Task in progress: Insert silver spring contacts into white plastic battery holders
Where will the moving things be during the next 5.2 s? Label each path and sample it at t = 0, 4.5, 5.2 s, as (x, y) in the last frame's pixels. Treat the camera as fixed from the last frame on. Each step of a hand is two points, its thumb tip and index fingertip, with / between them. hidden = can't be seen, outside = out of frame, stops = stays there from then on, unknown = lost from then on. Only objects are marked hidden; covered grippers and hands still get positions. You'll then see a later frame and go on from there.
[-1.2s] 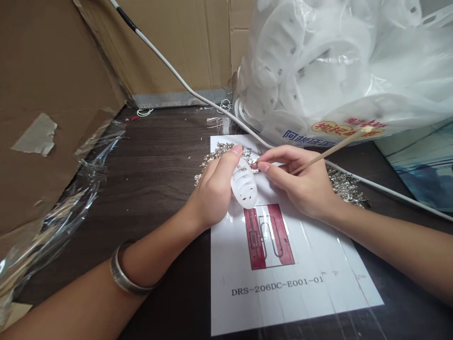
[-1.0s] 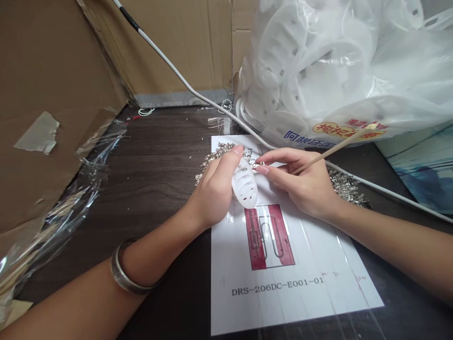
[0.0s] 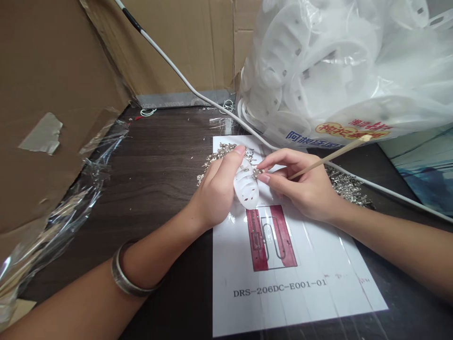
thin wooden stick: (327, 159) (307, 155) (306, 156)
silver spring contact: (256, 173) (249, 178) (249, 179)
right hand: (253, 180)/(256, 174) (259, 170)/(271, 181) (254, 172)/(267, 179)

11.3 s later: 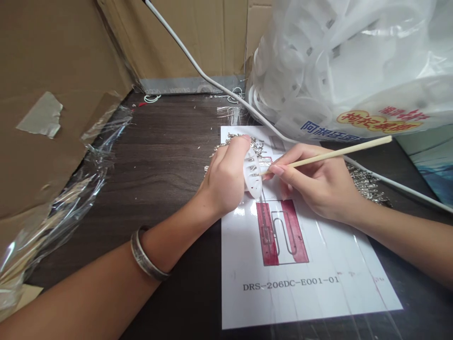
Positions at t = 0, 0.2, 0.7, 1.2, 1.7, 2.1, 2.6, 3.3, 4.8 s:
thin wooden stick: (326, 156) (334, 150) (330, 153) (330, 152) (330, 153) (327, 151) (327, 151) (330, 152) (344, 168)
left hand: (246, 134)/(249, 170) (248, 133)/(250, 169) (249, 136)/(244, 166) (249, 137)/(244, 168) (248, 137)/(244, 168) (250, 139)/(245, 168) (253, 140)/(247, 170) (253, 142)/(249, 170) (248, 137)/(239, 166)
right hand: (266, 170)/(277, 176) (276, 157)/(285, 169) (273, 160)/(280, 170) (273, 158)/(279, 169) (271, 161)/(277, 171) (270, 162)/(278, 171) (271, 161)/(278, 172) (265, 164)/(277, 176) (270, 173)/(275, 185)

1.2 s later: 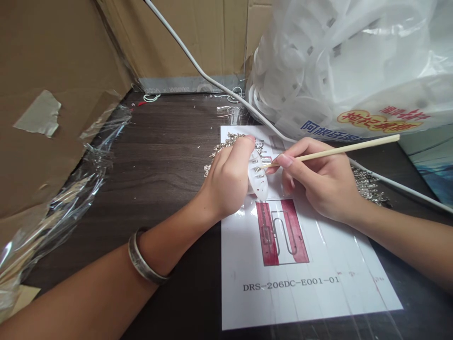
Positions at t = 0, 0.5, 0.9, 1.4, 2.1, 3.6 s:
thin wooden stick: (331, 152) (330, 153) (328, 151) (328, 151) (331, 152) (344, 168)
right hand: (274, 158)/(280, 169) (272, 161)/(278, 171) (270, 162)/(279, 171) (271, 161)/(279, 171) (265, 164)/(278, 176) (270, 173)/(275, 185)

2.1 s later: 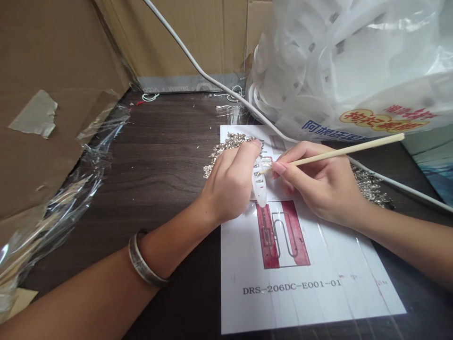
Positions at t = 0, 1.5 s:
thin wooden stick: (334, 153) (348, 169)
left hand: (253, 142)/(249, 171) (248, 137)/(238, 166)
right hand: (265, 165)/(279, 177) (271, 174)/(276, 187)

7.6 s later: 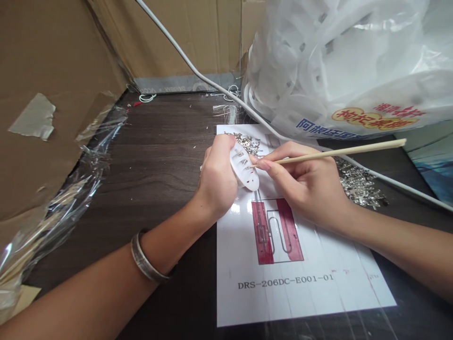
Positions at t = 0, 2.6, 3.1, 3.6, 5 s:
round white plastic battery holder: (244, 167) (265, 167) (263, 168) (258, 177) (258, 145)
thin wooden stick: (328, 154) hidden hidden hidden (299, 118)
left hand: (233, 137)/(249, 157) (271, 174)/(283, 160) (273, 177)/(277, 167) (267, 186)/(277, 175) (268, 155)/(251, 140)

